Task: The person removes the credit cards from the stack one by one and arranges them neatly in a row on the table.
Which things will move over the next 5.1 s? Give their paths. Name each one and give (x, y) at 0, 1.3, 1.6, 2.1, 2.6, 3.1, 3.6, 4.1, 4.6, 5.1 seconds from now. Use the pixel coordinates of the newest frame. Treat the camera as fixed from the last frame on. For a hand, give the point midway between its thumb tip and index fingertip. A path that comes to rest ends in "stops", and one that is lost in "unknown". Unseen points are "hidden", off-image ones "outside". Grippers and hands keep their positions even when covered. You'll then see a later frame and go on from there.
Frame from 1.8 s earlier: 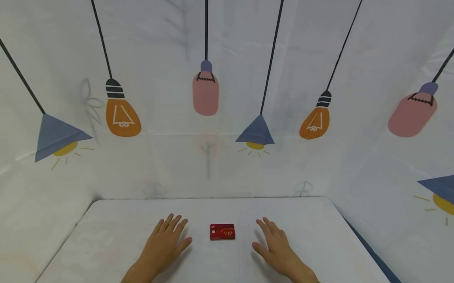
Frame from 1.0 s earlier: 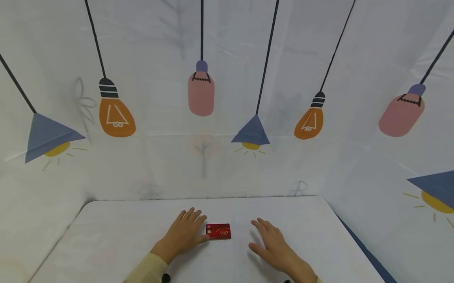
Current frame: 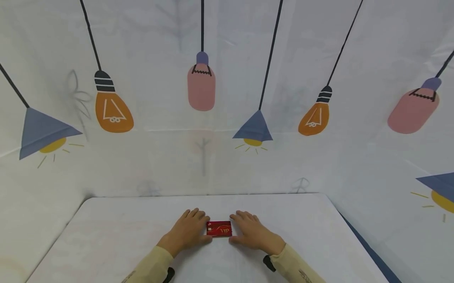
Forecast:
red VIP card: (219, 229) (219, 227) (217, 226) (209, 227) (191, 233) (166, 251) (154, 257) (143, 261) (134, 263) (127, 263)
left hand: (210, 233) (209, 231) (208, 229) (200, 230) (180, 238) (154, 257) (140, 265) (128, 270) (119, 271) (111, 271)
right hand: (231, 232) (228, 232) (227, 231) (219, 232) (201, 238) (175, 255) (163, 263) (152, 268) (143, 269) (134, 270)

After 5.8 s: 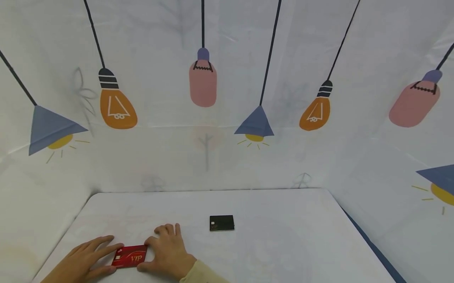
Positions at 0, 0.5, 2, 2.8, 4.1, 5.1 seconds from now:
left hand: (115, 264) (116, 262) (134, 247) (158, 236) (185, 226) (202, 228)
right hand: (137, 262) (138, 261) (154, 247) (181, 231) (216, 222) (230, 226)

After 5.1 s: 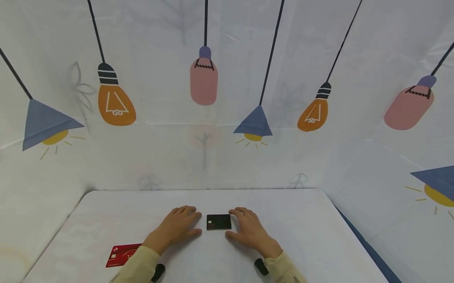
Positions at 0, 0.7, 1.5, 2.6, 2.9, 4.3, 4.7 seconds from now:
black credit card: (219, 222) (219, 221) (219, 222) (219, 221) (218, 221) (198, 231) (190, 234)
left hand: (200, 227) (209, 225) (209, 226) (208, 224) (208, 224) (187, 235) (179, 238)
right hand: (228, 225) (229, 225) (228, 224) (228, 224) (227, 224) (208, 235) (200, 238)

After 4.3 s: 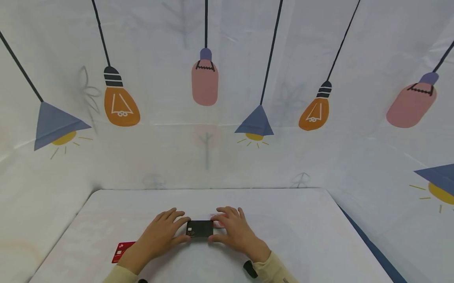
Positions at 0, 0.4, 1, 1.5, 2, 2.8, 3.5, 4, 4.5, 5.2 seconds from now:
black credit card: (200, 229) (193, 231) (182, 237) (175, 243) (170, 247) (169, 246) (170, 245) (170, 246) (171, 245) (179, 247)
left hand: (189, 232) (181, 236) (170, 243) (162, 250) (158, 252) (155, 251) (156, 252) (156, 251) (160, 247) (173, 235)
right hand: (210, 233) (202, 236) (191, 243) (183, 248) unknown

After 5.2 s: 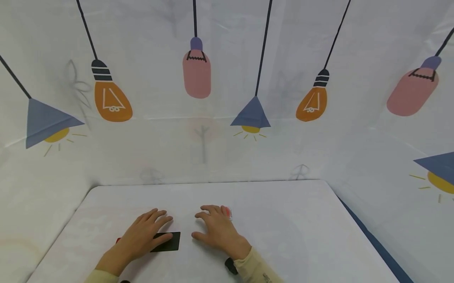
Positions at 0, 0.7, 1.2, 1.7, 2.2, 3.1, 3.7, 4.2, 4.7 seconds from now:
white card with red circles: (226, 212) (226, 212) (226, 212) (226, 212) (218, 212) (219, 211) (218, 210) (217, 211) (209, 215)
left hand: (170, 230) (188, 223) (199, 221) (206, 218) (207, 216) (209, 216) (208, 215) (206, 216) (201, 220)
right hand: (193, 228) (222, 218) (229, 217) (227, 217) (224, 217) (224, 217) (223, 216) (223, 218) (217, 221)

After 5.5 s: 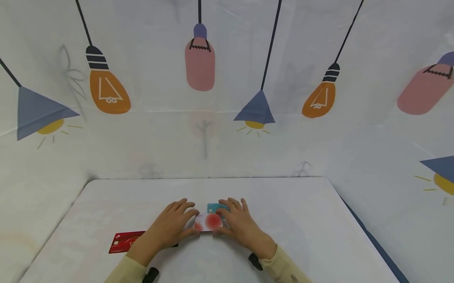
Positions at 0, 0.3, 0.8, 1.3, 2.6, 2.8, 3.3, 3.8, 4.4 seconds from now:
white card with red circles: (209, 222) (208, 226) (206, 229) (202, 233) (199, 235) stops
left hand: (198, 226) (197, 230) (196, 234) (192, 237) (189, 238) (189, 239) (189, 240) (190, 235) (197, 226)
right hand: (215, 226) (215, 231) (213, 235) (209, 238) (206, 240) (208, 240) (208, 240) (210, 234) (222, 225)

